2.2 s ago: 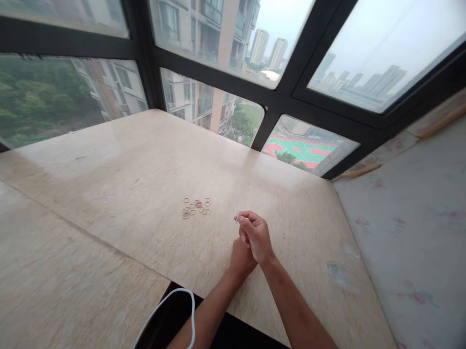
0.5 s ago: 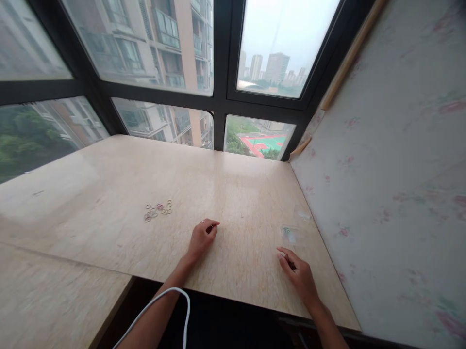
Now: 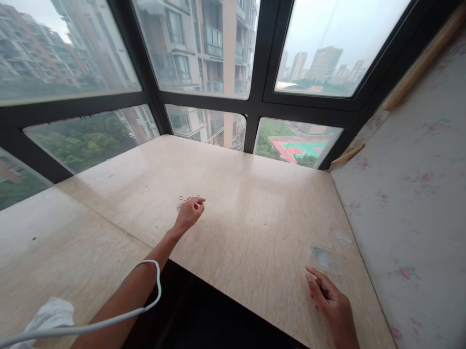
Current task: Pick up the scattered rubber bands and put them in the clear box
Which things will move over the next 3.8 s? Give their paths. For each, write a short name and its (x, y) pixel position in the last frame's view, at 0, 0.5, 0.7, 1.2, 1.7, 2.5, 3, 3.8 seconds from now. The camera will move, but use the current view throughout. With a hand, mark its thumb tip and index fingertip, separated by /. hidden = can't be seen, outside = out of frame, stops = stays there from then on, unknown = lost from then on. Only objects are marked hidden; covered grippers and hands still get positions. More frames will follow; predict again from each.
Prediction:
thin rubber band: hidden hidden (185, 203) (222, 199) (319, 242) hidden hidden hidden
left hand: (203, 205)/(205, 202) (182, 210)/(186, 210) (186, 208)/(185, 212) (222, 199)/(224, 198) (315, 240)/(318, 242) (263, 235)/(268, 234) (223, 232)/(229, 231) (217, 230)/(221, 232)
right hand: (308, 279)/(305, 270) (308, 280)/(305, 271) (308, 279)/(306, 271) (308, 275)/(304, 269) (314, 274)/(305, 267) (312, 277)/(305, 271) (293, 271)/(293, 265) (186, 199)/(182, 196)

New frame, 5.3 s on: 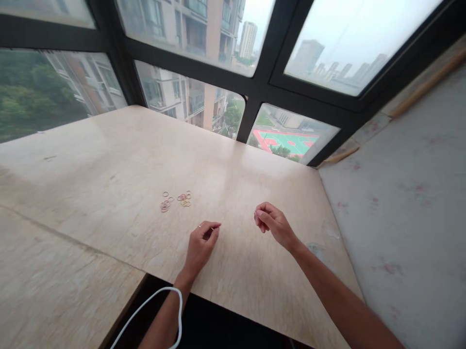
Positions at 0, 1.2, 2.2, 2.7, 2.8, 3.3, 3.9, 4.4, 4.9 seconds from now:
red rubber band: (183, 197) (183, 197) (185, 199) (187, 198) (187, 197) (240, 200) (345, 255) hidden hidden
left hand: (217, 229)/(221, 228) (223, 230)/(219, 225) (187, 198)/(186, 198) (187, 197)/(187, 201) (189, 197)/(188, 200) (237, 197)/(237, 201) (328, 236)/(327, 238) (335, 250)/(337, 248) (268, 232)/(270, 231)
right hand: (258, 211)/(257, 217) (349, 267)/(345, 263) unknown

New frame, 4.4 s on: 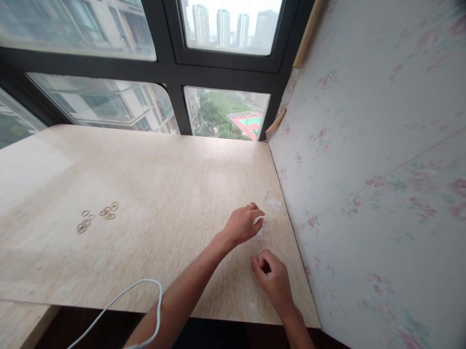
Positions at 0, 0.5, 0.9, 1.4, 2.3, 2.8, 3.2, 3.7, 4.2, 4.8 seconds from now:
red rubber band: (107, 209) (107, 209) (107, 209) (107, 209) (105, 208) (153, 205) (233, 227) (269, 225) (261, 225) (261, 225)
left hand: (261, 220)/(266, 217) (195, 222)/(201, 220) (157, 233)/(165, 232) (154, 236)/(159, 233) (150, 234)/(157, 233) (150, 231)/(159, 227) (153, 228)/(160, 226) (156, 228)/(161, 226) (155, 227)/(160, 224) (99, 226)/(104, 218)
right hand: (255, 258)/(263, 271) (252, 261)/(263, 274) (211, 262)/(219, 266) (95, 216)/(95, 210) (95, 210)/(96, 211) (143, 204)/(146, 207) (230, 228)/(230, 230) (268, 225)/(267, 228) (263, 231)/(262, 226) (233, 260)/(231, 252)

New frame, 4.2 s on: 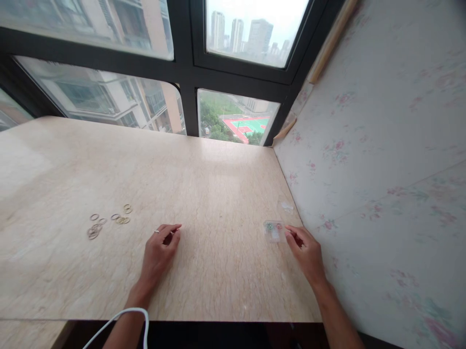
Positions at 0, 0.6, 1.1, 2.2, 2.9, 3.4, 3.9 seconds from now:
reddish-brown rubber band: (115, 217) (115, 217) (114, 218) (113, 217) (279, 224) hidden hidden
left hand: (179, 231)/(181, 228) (120, 230)/(122, 222) (109, 221)/(114, 222) (113, 215)/(111, 224) (281, 226)/(282, 227) (282, 223)/(284, 219) (218, 229)/(224, 223)
right hand: (288, 233)/(284, 229) (260, 262)/(256, 255) (259, 262)/(256, 255) (261, 261)/(257, 254) (267, 257)/(260, 254) (268, 257)/(260, 253) (265, 261)/(257, 256)

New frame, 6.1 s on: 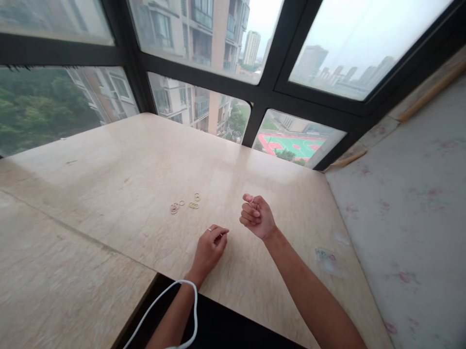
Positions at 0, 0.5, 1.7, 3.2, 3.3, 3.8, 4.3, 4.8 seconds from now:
dark rubber band: (248, 201) (324, 244) hidden hidden hidden hidden hidden hidden
yellow rubber band: (194, 206) (194, 206) (194, 206) (228, 206) (244, 211) (320, 249) (331, 258) hidden
left hand: (224, 234)/(230, 233) (231, 232)/(230, 231) (233, 233)/(231, 232) (229, 205)/(230, 206) (245, 209)/(245, 212) (320, 250)/(322, 252) (333, 261)/(333, 260) (267, 245)/(270, 244)
right hand: (250, 201)/(252, 202) (328, 242)/(323, 248) (328, 283)/(318, 274) (317, 286)/(308, 276) (318, 286)/(308, 275) (321, 284)/(310, 274) (323, 285)/(311, 278) (313, 281)/(302, 274)

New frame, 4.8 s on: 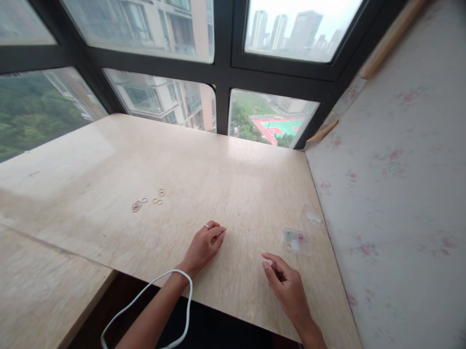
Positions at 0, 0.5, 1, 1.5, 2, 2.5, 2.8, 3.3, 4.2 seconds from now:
yellow rubber band: (159, 202) (159, 202) (160, 204) (170, 206) (259, 227) (295, 242) hidden hidden hidden
left hand: (223, 233)/(229, 232) (212, 238)/(215, 240) (210, 242)/(212, 242) (211, 239)/(213, 244) (214, 233)/(219, 232) (214, 231)/(220, 231) (215, 230)/(219, 231) (213, 232)/(218, 231) (152, 209)/(150, 203)
right hand: (266, 264)/(261, 257) (168, 213)/(167, 206) (160, 205)/(166, 209) (169, 208)/(171, 206) (259, 225)/(258, 233) (296, 245)/(295, 246) (298, 250)/(297, 244) (261, 265)/(257, 260) (272, 260)/(267, 262)

